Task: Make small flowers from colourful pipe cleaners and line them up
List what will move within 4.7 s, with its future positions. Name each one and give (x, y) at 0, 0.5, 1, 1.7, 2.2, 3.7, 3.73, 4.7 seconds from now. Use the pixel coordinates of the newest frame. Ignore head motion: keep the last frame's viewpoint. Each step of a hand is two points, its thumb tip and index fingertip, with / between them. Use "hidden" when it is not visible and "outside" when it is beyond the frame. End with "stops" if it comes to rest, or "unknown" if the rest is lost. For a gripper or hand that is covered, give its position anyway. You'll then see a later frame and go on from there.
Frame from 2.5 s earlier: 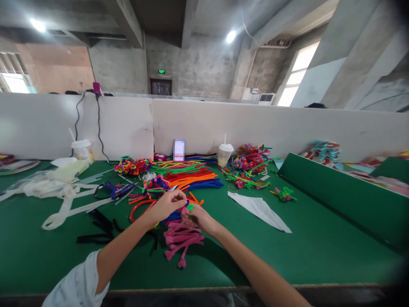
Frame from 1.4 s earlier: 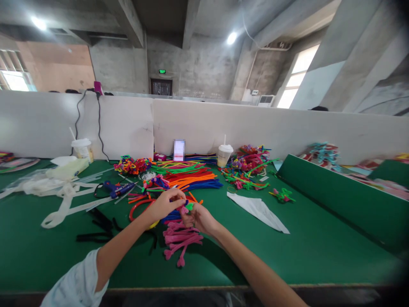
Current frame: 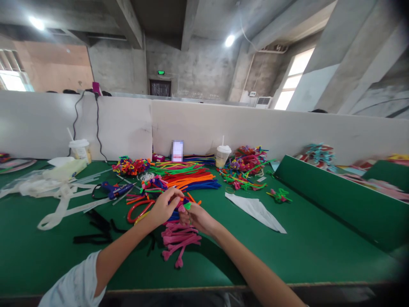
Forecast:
right hand: (183, 207)/(186, 213) (185, 204)/(186, 213) (184, 207)/(184, 213) (183, 206)/(189, 211) (182, 205)/(185, 211) (183, 201)/(182, 206) stops

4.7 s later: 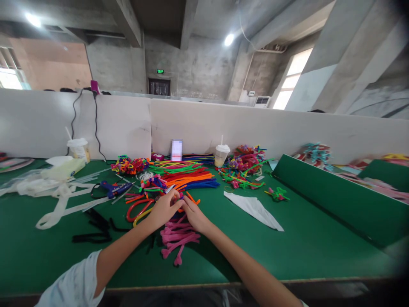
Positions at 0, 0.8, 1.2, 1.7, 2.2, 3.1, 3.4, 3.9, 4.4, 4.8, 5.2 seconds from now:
left hand: (182, 201)/(180, 200) (182, 195)/(178, 194) (182, 195)/(179, 192) (180, 197)/(179, 195) (181, 204)/(183, 205) (176, 199)/(181, 196) (177, 195)/(179, 193) (184, 211)/(192, 199) (179, 208)/(190, 194) (182, 210)/(192, 197) (179, 203)/(185, 192)

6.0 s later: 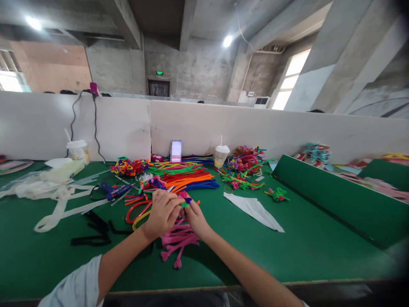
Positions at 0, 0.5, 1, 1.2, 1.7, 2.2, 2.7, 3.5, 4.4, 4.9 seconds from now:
pink, green and blue pipe-cleaner flower bunch: (185, 200) (184, 202) (183, 202) (182, 205) (178, 211) (177, 211) (176, 212) (177, 211) (185, 201) (184, 201)
left hand: (179, 205)/(184, 201) (177, 199)/(180, 194) (173, 194)/(178, 194) (179, 198)/(183, 198) (181, 204)/(185, 207) (181, 200)/(181, 204) (181, 203)/(182, 207) (181, 200)/(181, 204) (181, 207)/(181, 206) (178, 207)/(183, 208)
right hand: (184, 202)/(182, 209) (184, 203)/(182, 210) (184, 203)/(183, 212) (182, 205)/(180, 212) (178, 209)/(178, 219) (177, 210)/(177, 219) (177, 210)/(177, 220) (177, 210)/(178, 219) (183, 202)/(183, 212) (182, 203)/(184, 213)

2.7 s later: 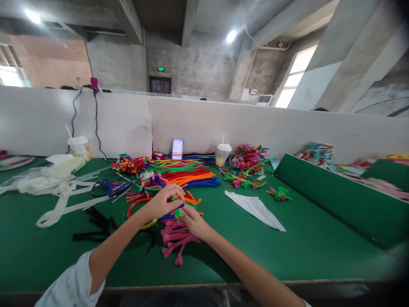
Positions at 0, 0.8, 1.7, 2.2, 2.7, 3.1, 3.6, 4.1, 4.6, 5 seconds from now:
pink, green and blue pipe-cleaner flower bunch: (178, 210) (178, 209) (186, 199) (185, 199) (186, 199) (186, 200) (187, 204) (186, 203) (182, 203) (180, 203)
left hand: (183, 201)/(183, 204) (183, 198)/(182, 202) (183, 204)/(182, 204) (180, 205)/(184, 206) (179, 205)/(185, 203) (178, 200)/(184, 198) (190, 216)/(193, 196) (187, 207)/(193, 195) (182, 198)/(189, 199) (181, 202)/(184, 189)
right hand: (178, 208)/(178, 218) (179, 208)/(179, 216) (185, 200)/(185, 210) (183, 201)/(185, 211) (184, 200)/(187, 210) (183, 201)/(184, 212) (182, 203)/(181, 209) (182, 206)/(181, 213) (177, 217)/(171, 212) (178, 219)/(172, 215)

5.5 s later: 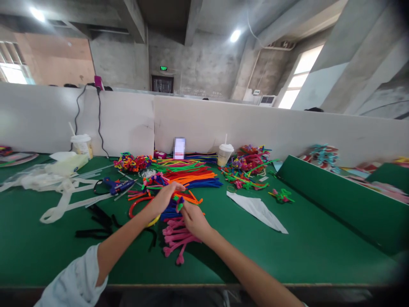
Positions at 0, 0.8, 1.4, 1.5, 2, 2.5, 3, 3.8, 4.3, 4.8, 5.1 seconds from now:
pink, green and blue pipe-cleaner flower bunch: (179, 203) (197, 190) (203, 188) (203, 188) (199, 189) (190, 194) (189, 194) (189, 195) (189, 195) (190, 196) (187, 204)
left hand: (175, 183)/(183, 190) (160, 202)/(162, 205) (168, 199)/(172, 201) (176, 201)/(178, 203) (185, 212)/(184, 213) (186, 197)/(187, 201) (184, 197)/(186, 197) (186, 197)/(182, 203) (188, 198)/(183, 204) (186, 198)/(184, 200) (185, 200)/(183, 203)
right hand: (182, 207)/(179, 213) (196, 188)/(198, 196) (200, 185)/(203, 192) (200, 185)/(203, 192) (197, 188)/(200, 194) (188, 192)/(191, 198) (188, 193)/(190, 199) (187, 197)/(188, 202) (188, 193)/(190, 202) (189, 196)/(193, 206) (187, 209)/(196, 214)

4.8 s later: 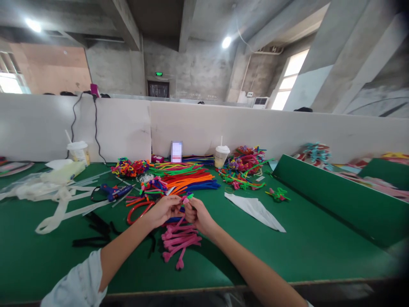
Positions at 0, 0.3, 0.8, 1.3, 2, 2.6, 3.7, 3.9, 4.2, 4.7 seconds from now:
pink, green and blue pipe-cleaner flower bunch: (187, 200) (185, 208) (178, 223) (182, 212) (187, 198) (184, 200) stops
left hand: (184, 201)/(182, 204) (183, 204)/(181, 206) (179, 218)/(178, 223) (184, 205)/(184, 209) (182, 200)/(183, 201) (183, 200)/(183, 199) (183, 201)/(184, 202) (183, 201)/(182, 204) stops
right hand: (187, 199)/(191, 209) (185, 213)/(194, 218) (182, 226)/(191, 232) (183, 206)/(187, 214) (186, 197)/(189, 206) (186, 204)/(189, 212) (183, 201)/(185, 211) (184, 202)/(186, 212) (182, 203)/(185, 212) (181, 204)/(185, 211)

